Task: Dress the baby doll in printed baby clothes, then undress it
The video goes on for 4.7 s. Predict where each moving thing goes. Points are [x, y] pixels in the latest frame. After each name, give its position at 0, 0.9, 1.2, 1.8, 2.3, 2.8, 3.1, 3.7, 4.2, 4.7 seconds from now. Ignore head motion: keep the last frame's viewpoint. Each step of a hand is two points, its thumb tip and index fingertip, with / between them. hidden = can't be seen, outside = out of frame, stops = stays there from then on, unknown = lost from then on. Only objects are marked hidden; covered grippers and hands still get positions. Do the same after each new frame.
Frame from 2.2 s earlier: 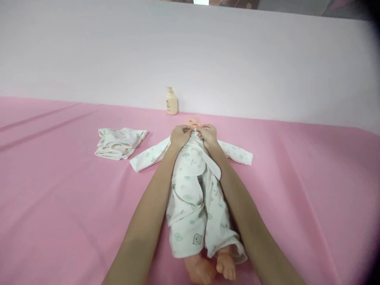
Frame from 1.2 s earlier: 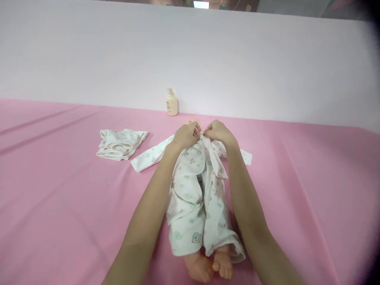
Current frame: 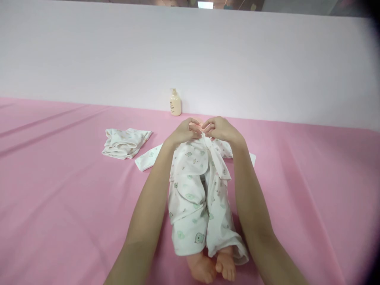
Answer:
left hand: [200, 137]/[200, 125] [199, 134]/[194, 117] [200, 136]/[196, 119] [192, 141]/[197, 137] [204, 151]/[207, 150] [202, 148]/[204, 145] [202, 146]/[203, 134] [202, 147]/[206, 136] [201, 146]/[205, 138] [200, 146]/[202, 139]
right hand: [208, 136]/[202, 132] [205, 138]/[199, 130] [203, 138]/[197, 130] [203, 134]/[206, 133] [211, 149]/[211, 148] [210, 145]/[199, 134] [209, 141]/[198, 129] [206, 143]/[197, 131] stops

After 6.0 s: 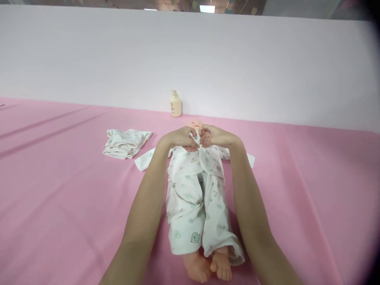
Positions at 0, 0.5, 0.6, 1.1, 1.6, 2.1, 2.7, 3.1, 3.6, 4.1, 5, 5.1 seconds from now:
printed baby shirt: [196, 156] [197, 150] [198, 148] [199, 154] [198, 155] [198, 160] [195, 155] [193, 154] [196, 155] [197, 157] stops
printed baby pants: [199, 207] [199, 207] [199, 207] [199, 207] [201, 208] [201, 215] stops
left hand: [200, 150]/[198, 139] [197, 156]/[195, 152] [197, 158]/[197, 154] [196, 178]/[197, 173] [195, 174]/[195, 176] [201, 179]/[199, 176] [197, 176]/[199, 174] [193, 140]/[187, 144] [195, 133]/[195, 134] stops
right hand: [206, 147]/[201, 137] [197, 153]/[199, 145] [196, 152]/[196, 145] [208, 179]/[204, 167] [208, 181]/[202, 180] [208, 191]/[199, 193] [202, 162]/[197, 166] [197, 135]/[194, 134] [200, 133]/[199, 133] stops

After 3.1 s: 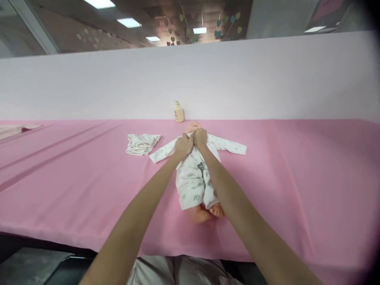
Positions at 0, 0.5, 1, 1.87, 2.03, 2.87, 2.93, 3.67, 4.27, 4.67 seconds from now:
printed baby shirt: [194, 148] [196, 150] [198, 151] [198, 153] [198, 152] [198, 149] [198, 149] [198, 149] [198, 146] [198, 139]
left hand: [192, 135]/[188, 140] [194, 131]/[194, 133] [194, 132]/[194, 133] [193, 132]/[194, 133] [195, 131]/[195, 132] [196, 136]/[195, 141] [196, 136]/[195, 141] [195, 134]/[197, 135] [193, 133]/[197, 133] [198, 139]/[199, 136]
right hand: [196, 133]/[193, 133] [198, 131]/[197, 132] [197, 132]/[196, 132] [198, 133]/[196, 132] [198, 132]/[197, 131] [202, 137]/[197, 137] [201, 137]/[197, 137] [200, 136]/[200, 136] [198, 133]/[202, 134] [201, 141]/[203, 141]

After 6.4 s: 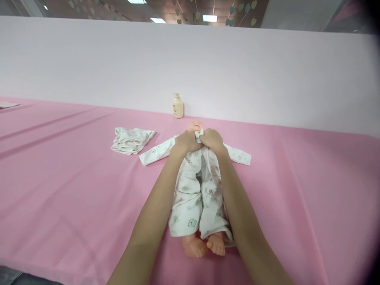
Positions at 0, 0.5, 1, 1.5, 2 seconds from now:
printed baby pants: [198, 197] [198, 197] [200, 198] [204, 230] [206, 274]
left hand: [202, 146]/[195, 139] [148, 132]/[145, 123] [197, 147]/[196, 145] [197, 176]/[196, 166] [192, 197]/[191, 191]
right hand: [199, 138]/[201, 140] [242, 141]/[241, 141] [201, 146]/[198, 140] [203, 175]/[203, 167] [208, 193]/[210, 186]

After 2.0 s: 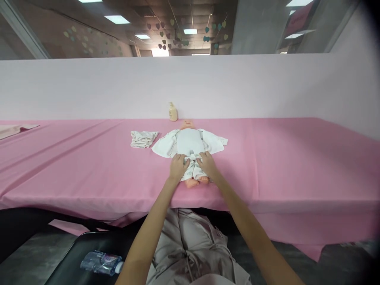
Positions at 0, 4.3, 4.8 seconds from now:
printed baby pants: [194, 167] [202, 230] [208, 253]
left hand: [188, 159]/[188, 159] [210, 242]/[207, 228] [188, 235]/[180, 209]
right hand: [198, 159]/[199, 156] [214, 238]/[208, 221] [219, 244]/[215, 237]

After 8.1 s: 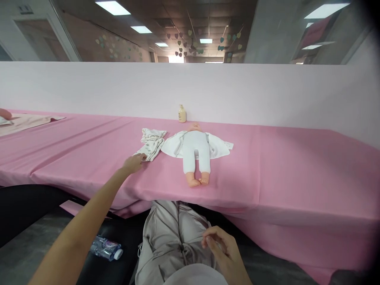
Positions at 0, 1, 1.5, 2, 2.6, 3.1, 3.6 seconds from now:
right hand: [207, 236]/[203, 242] [204, 235]/[202, 242] [191, 148]/[189, 149] [182, 136]/[180, 137] [182, 142]/[180, 136] [183, 138]/[182, 134] [188, 133]/[188, 128]

